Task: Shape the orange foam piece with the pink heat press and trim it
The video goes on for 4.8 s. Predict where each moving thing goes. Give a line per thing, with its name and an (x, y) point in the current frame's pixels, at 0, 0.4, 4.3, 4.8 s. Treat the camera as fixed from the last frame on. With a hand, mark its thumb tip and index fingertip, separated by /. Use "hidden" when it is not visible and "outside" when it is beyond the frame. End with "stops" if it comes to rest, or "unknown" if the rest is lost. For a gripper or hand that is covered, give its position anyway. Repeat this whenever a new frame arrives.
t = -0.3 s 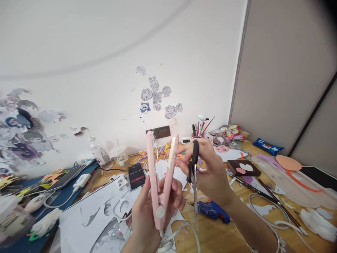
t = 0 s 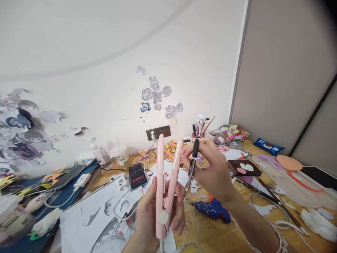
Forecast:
pink heat press (mini flat iron): (165, 188) (164, 186) (140, 182) (146, 180)
black-handled scissors: (193, 162) (209, 152) hidden hidden
left hand: (158, 175)/(180, 197) (155, 176)/(180, 198) (137, 201)/(161, 194) unknown
right hand: (191, 157)/(187, 158) (197, 152)/(201, 149) unknown

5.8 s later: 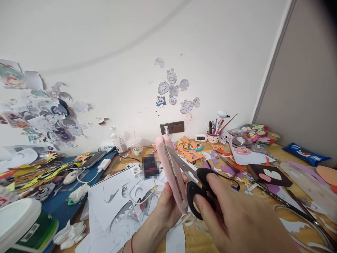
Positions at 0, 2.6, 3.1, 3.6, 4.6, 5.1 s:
pink heat press (mini flat iron): (172, 174) hidden hidden (193, 182) (152, 187) (150, 188)
black-handled scissors: (193, 179) (239, 219) (237, 219) hidden (242, 143) (236, 158)
right hand: (206, 193)/(207, 196) (197, 185)/(220, 185) (196, 191)/(218, 191) (252, 163)/(280, 169) (242, 156)/(255, 162) unknown

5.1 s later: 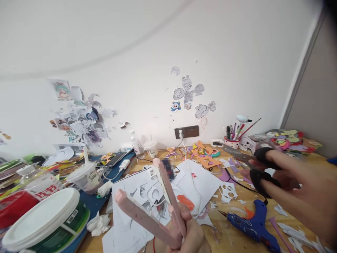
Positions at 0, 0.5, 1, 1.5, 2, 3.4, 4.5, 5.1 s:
pink heat press (mini flat iron): (168, 190) (165, 191) (205, 171) (189, 158) (214, 144) (199, 149) (215, 145) (216, 149)
black-handled scissors: (258, 166) (254, 177) (318, 226) (293, 218) hidden hidden hidden hidden
orange foam piece: (185, 202) (185, 202) (185, 202) (185, 202) hidden (184, 149) (199, 137) hidden

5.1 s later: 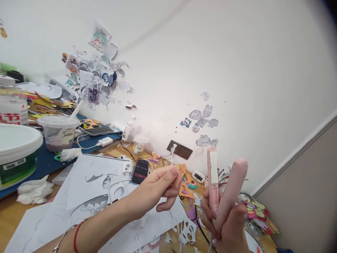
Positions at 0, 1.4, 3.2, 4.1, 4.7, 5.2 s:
pink heat press (mini flat iron): (221, 191) (262, 225) (266, 211) (220, 192) (204, 194) (204, 187)
orange foam piece: hidden outside outside (192, 191) (193, 192) (174, 173)
left hand: (179, 166)/(172, 189) (203, 199)/(195, 219) outside (188, 196)/(188, 211) (196, 198)/(187, 210) (165, 168)/(164, 172)
right hand: (244, 207)/(206, 201) (198, 213)/(214, 210) (237, 204)/(247, 205) (233, 202)/(217, 204) (209, 197)/(215, 222) (201, 185)/(194, 193)

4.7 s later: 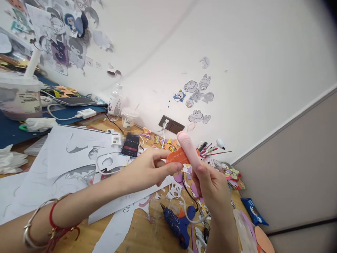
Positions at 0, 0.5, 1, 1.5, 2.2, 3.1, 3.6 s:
pink heat press (mini flat iron): (192, 156) (192, 151) (139, 199) (142, 215) stops
black-handled scissors: (209, 232) (209, 232) (209, 232) (209, 230) (196, 212) (181, 185) (181, 188)
orange foam piece: (180, 157) (160, 138) (166, 154) (175, 174) (195, 178) (173, 155) (175, 163)
left hand: (183, 164)/(174, 174) (151, 136)/(149, 139) unknown
right hand: (197, 163)/(199, 183) (190, 153)/(182, 161) (121, 207)/(137, 194) (208, 234)/(212, 228) outside/(177, 207) (185, 221)/(161, 197) (182, 230)/(165, 205)

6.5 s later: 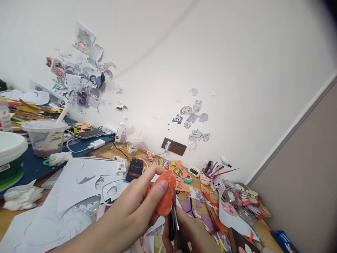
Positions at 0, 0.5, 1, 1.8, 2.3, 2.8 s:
black-handled scissors: hidden (182, 210) (183, 213) (192, 201) (190, 197) (189, 196)
orange foam piece: (164, 193) (166, 195) (167, 202) (163, 204) (164, 195) (160, 193)
left hand: (169, 179)/(169, 196) (179, 191)/(176, 199) (178, 188)/(171, 219) (178, 200)/(182, 212) (176, 189)/(182, 190) (176, 188)/(172, 205)

